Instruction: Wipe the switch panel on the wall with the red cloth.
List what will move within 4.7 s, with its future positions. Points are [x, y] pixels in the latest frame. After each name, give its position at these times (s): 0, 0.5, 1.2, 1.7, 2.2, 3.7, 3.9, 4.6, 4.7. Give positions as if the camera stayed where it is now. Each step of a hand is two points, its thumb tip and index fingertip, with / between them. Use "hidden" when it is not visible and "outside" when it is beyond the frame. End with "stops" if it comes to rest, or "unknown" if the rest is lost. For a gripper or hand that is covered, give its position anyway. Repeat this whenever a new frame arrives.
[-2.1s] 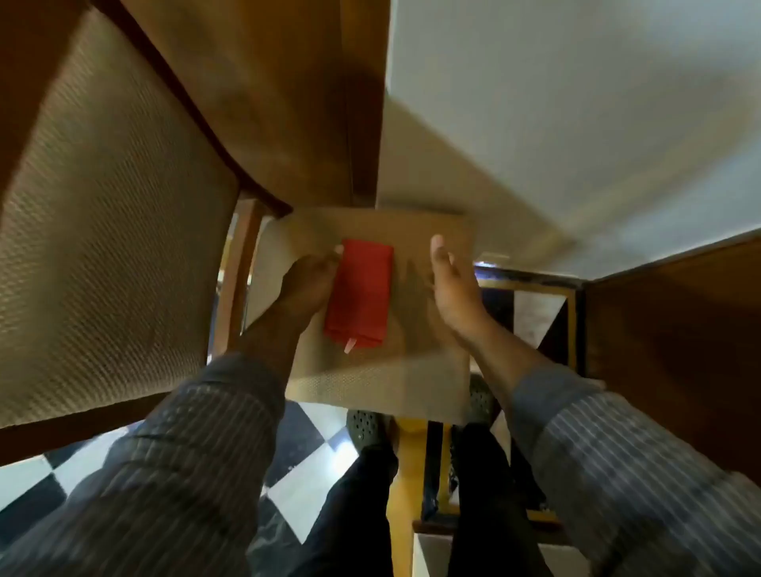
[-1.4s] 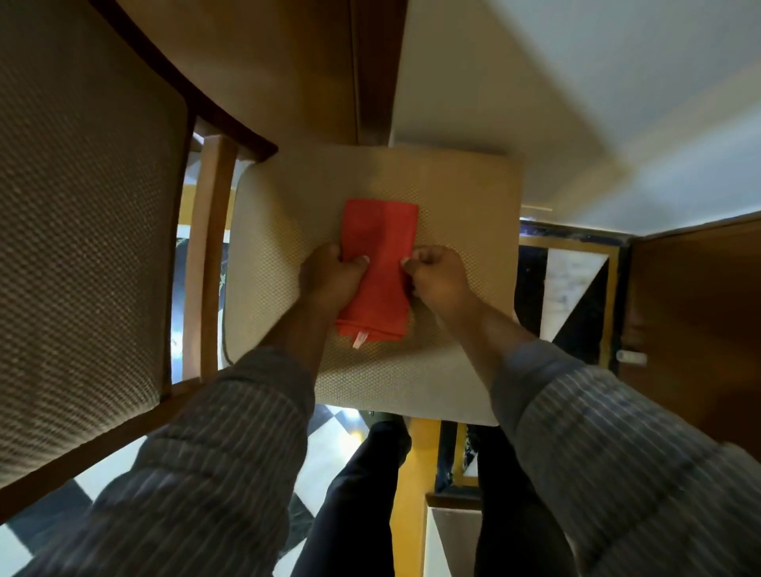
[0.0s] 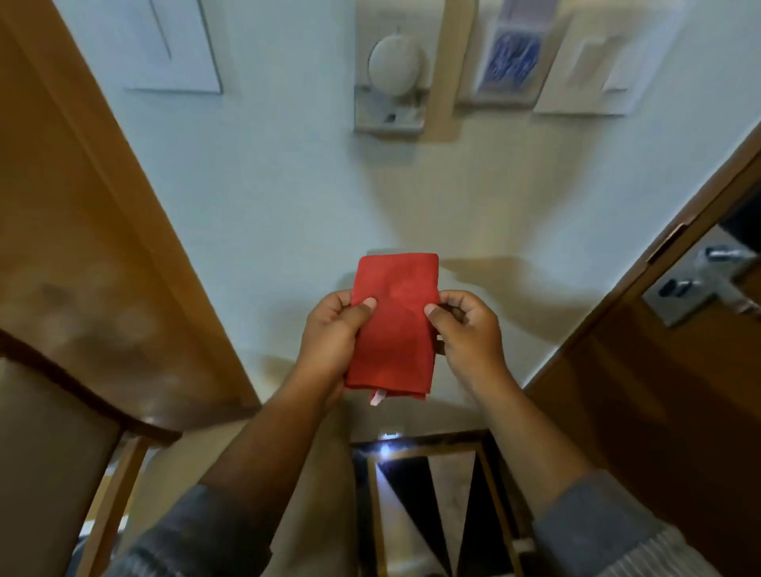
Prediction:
red cloth: [395, 324] [571, 163] [530, 89] [486, 68] [476, 55] [480, 47] [484, 74] [488, 65] [503, 81]
left hand: [369, 301]/[374, 299] [511, 150]/[508, 137] [512, 42]/[481, 52] outside outside outside outside outside outside
right hand: [428, 303]/[427, 298] [585, 157]/[588, 142] [511, 94]/[546, 33] [448, 90]/[504, 1] [441, 93]/outside [448, 79]/outside [474, 112]/[469, 47] [466, 102]/[488, 18] [488, 115]/[503, 44]

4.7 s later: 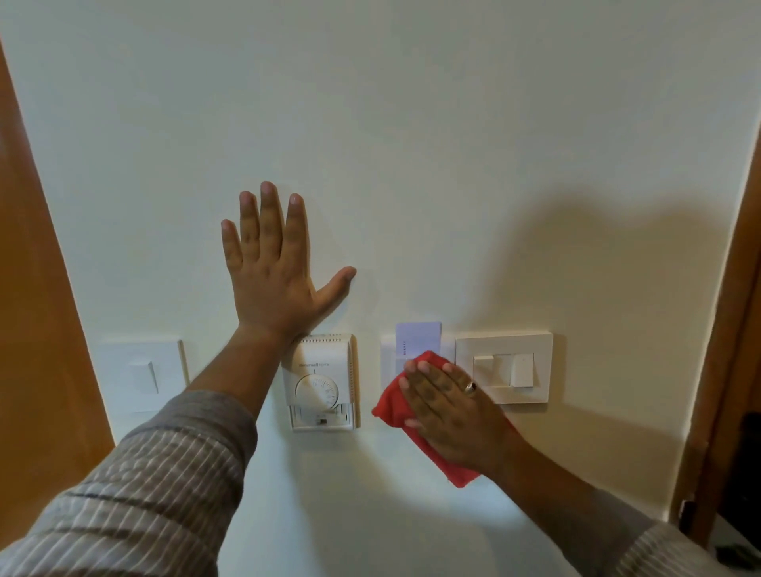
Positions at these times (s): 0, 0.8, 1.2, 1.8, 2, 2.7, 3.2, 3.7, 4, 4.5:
red cloth: [397, 408] [396, 411] [390, 397] [389, 416] [399, 410] [385, 397] [383, 403] [380, 408] [395, 412] [392, 395]
right hand: [409, 415]/[402, 373] [404, 418]/[405, 374] [387, 398]/[402, 347] [403, 428]/[391, 384] [400, 418]/[408, 364] [380, 403]/[394, 353] [391, 411]/[385, 365] [391, 412]/[377, 371] [408, 408]/[393, 369] [395, 395]/[400, 347]

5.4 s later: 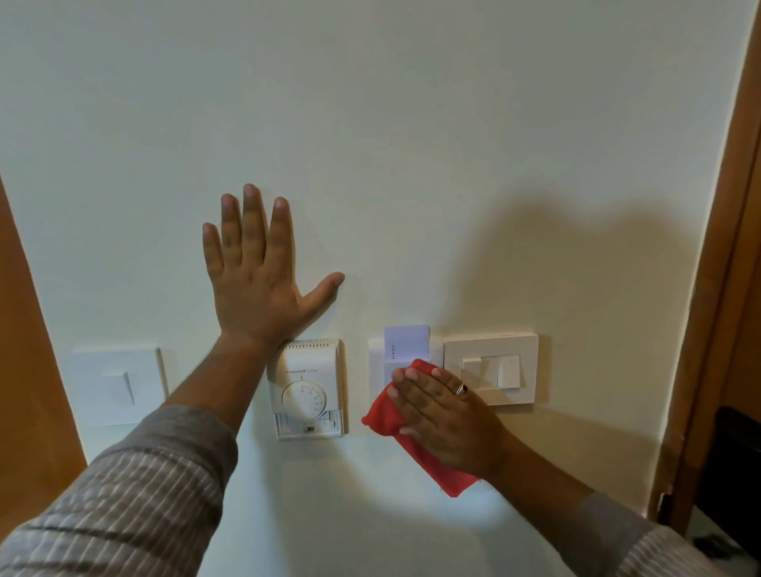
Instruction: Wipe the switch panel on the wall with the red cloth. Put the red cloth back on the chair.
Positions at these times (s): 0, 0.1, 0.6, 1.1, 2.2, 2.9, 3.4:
red cloth: [388, 416] [386, 410] [399, 408] [371, 417] [296, 556] outside outside
left hand: [335, 267]/[271, 196] [336, 268]/[272, 196] [334, 269]/[271, 197] [334, 271]/[272, 198] [259, 476]/[316, 486] outside outside
right hand: [400, 421]/[390, 382] [392, 412]/[387, 367] [402, 407]/[411, 361] [382, 424]/[373, 375] [313, 445]/[308, 439] outside outside

